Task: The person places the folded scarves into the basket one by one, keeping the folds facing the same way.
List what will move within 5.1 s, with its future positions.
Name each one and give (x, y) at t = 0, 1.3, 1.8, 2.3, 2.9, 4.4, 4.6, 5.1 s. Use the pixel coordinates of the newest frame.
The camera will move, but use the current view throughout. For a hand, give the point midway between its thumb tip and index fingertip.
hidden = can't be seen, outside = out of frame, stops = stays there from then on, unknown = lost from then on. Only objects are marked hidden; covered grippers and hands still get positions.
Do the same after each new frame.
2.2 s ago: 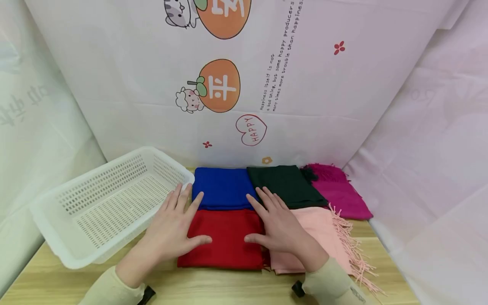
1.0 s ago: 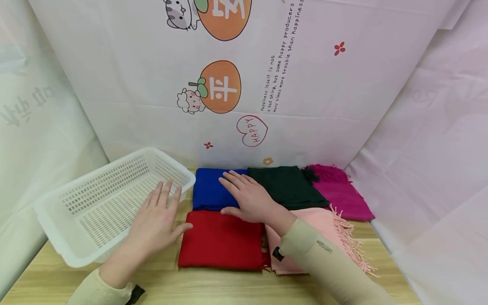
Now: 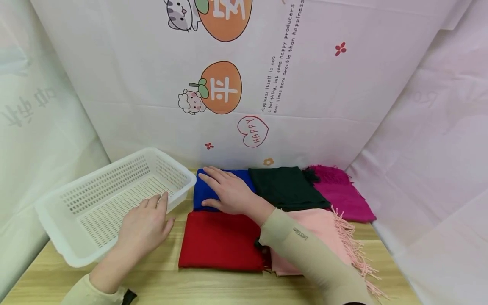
left hand: (174, 205) (170, 208) (166, 209) (165, 209) (166, 209) (163, 215) stops
right hand: (205, 189) (193, 190) (190, 190) (190, 191) (189, 190) (192, 190) (192, 192) (191, 196)

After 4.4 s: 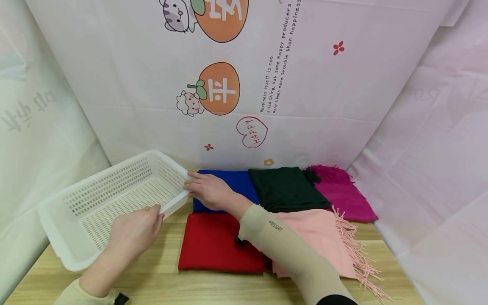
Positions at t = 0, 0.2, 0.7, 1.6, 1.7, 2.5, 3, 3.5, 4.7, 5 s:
white plastic basket: (117, 209) (117, 209) (119, 206) (122, 200) (122, 199) (128, 193) (131, 190) (133, 186) stops
left hand: (162, 217) (162, 218) (162, 215) (156, 218) (155, 218) (149, 218) (146, 215) (142, 213) (136, 211) (135, 211)
right hand: (192, 192) (191, 193) (191, 197) (188, 202) (188, 204) (184, 209) (181, 210) (178, 211) (173, 212) (172, 211)

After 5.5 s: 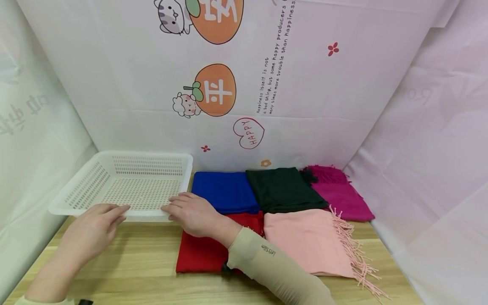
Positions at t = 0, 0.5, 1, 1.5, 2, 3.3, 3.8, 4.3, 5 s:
left hand: (131, 213) (130, 212) (144, 207) (163, 204) (179, 204) (200, 208) (206, 213) (212, 217) (214, 223)
right hand: (171, 213) (174, 212) (181, 211) (195, 207) (207, 206) (230, 208) unknown

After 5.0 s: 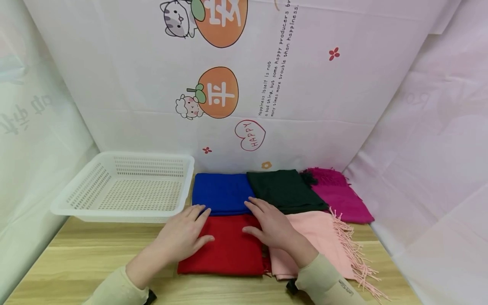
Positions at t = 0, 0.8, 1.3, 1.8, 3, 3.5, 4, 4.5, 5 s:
left hand: (216, 224) (209, 228) (205, 229) (203, 232) (200, 234) stops
right hand: (249, 216) (252, 220) (253, 221) (254, 221) (255, 223) (254, 223) (252, 224) stops

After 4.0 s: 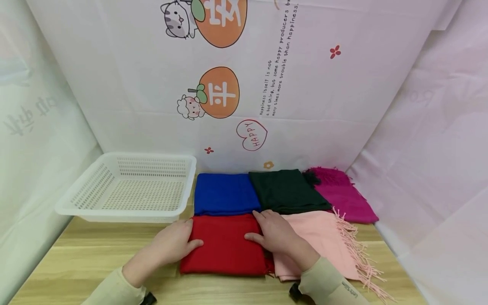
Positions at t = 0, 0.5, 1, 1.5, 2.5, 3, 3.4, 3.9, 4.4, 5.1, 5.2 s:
left hand: (202, 231) (203, 233) (202, 235) (202, 238) stops

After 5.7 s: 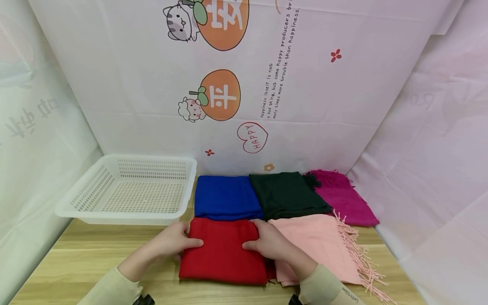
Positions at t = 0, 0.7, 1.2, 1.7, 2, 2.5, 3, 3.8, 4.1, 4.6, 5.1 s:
left hand: (204, 244) (204, 242) (205, 242) (206, 241) (207, 240) (210, 238) (209, 234) (203, 222) (200, 220) (194, 212) (186, 205)
right hand: (250, 233) (249, 233) (248, 232) (249, 231) (249, 229) (251, 226) (252, 221) (249, 212) (246, 210) (241, 204) (234, 199)

